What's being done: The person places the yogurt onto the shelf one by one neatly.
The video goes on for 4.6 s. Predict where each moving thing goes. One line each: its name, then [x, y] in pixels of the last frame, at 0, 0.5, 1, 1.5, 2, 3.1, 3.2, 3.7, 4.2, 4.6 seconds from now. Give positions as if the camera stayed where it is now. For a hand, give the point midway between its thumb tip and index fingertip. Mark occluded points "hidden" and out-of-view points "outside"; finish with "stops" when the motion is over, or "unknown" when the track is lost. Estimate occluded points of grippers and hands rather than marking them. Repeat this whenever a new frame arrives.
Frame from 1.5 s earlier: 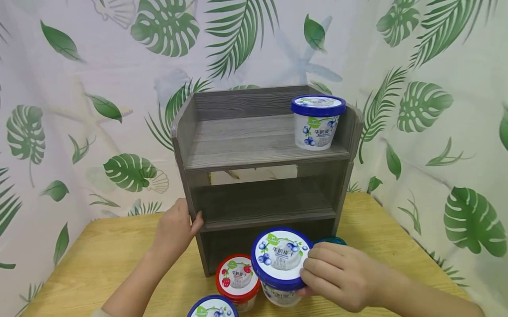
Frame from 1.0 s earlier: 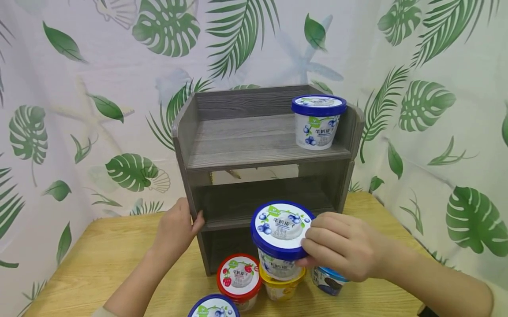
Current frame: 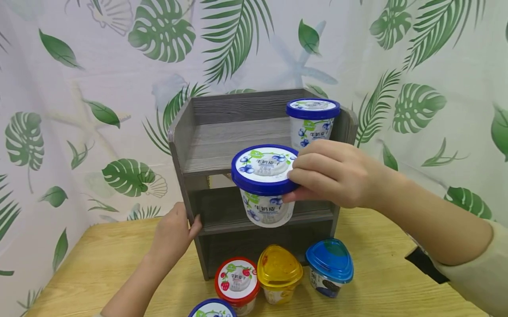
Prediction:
blueberry yogurt cup with dark blue lid: [267, 184] [263, 159] [265, 149] [262, 141] [260, 135] [260, 130] stops
right hand: [293, 189] [288, 161] [285, 147] [283, 138] [279, 133] [283, 124] [283, 124] [283, 123] [282, 131] [283, 140]

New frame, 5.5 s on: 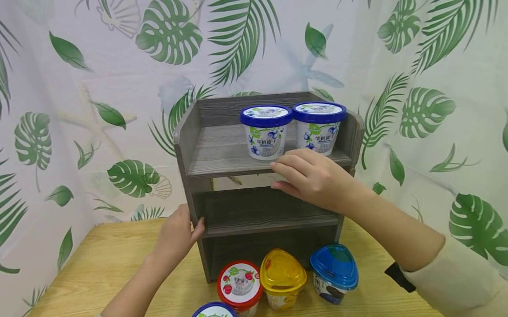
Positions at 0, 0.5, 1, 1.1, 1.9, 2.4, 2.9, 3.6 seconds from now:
right hand: [278, 177] [272, 199] [266, 220] [266, 222] [264, 244] [264, 250] [261, 259] [256, 277]

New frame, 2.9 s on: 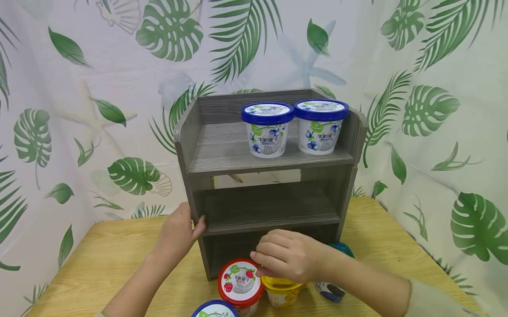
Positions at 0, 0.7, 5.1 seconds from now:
right hand: [262, 258] [257, 275] unknown

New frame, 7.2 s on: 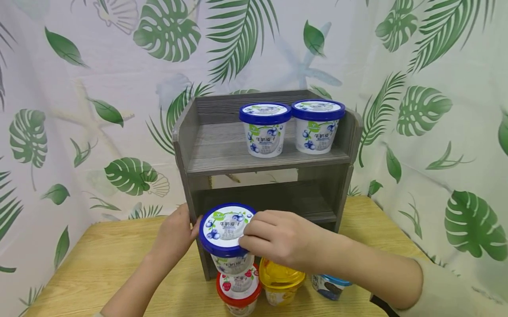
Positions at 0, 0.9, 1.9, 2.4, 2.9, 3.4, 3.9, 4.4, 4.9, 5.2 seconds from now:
blueberry yogurt cup with dark blue lid: [230, 240] [230, 195] [222, 154] [219, 145] [215, 140] [213, 137] stops
right hand: [253, 240] [253, 194] [241, 151] [233, 141] [233, 136] [231, 133] [230, 129] [233, 132] [241, 151] [234, 165]

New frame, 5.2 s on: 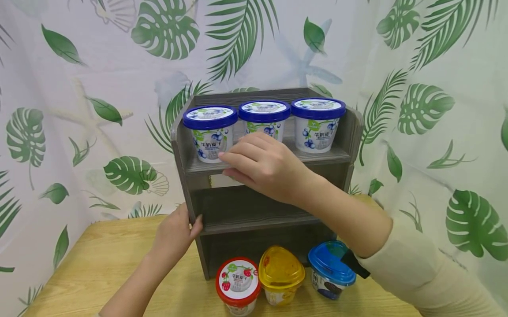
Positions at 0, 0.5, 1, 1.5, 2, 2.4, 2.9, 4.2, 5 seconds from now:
right hand: [233, 164] [232, 188] [231, 206] [231, 228] [236, 243] [239, 257] [240, 273] [246, 291] [244, 290]

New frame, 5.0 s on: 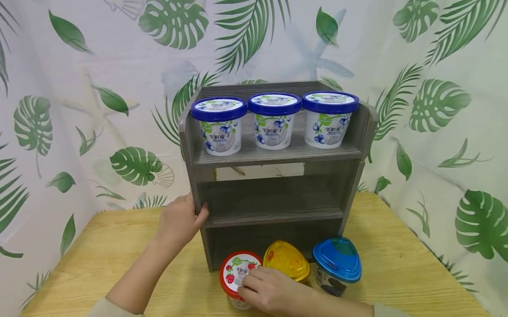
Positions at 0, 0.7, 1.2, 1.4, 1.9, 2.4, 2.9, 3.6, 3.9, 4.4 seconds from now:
strawberry yogurt cup with red lid: [241, 280] [239, 280] [237, 280] [236, 278] [236, 273] [235, 266] [235, 255] [233, 244] [231, 236] [230, 223]
right hand: [249, 285] [246, 286] [246, 284] [245, 281] [246, 275] [246, 265] [248, 257] [246, 246] [245, 239] [246, 225]

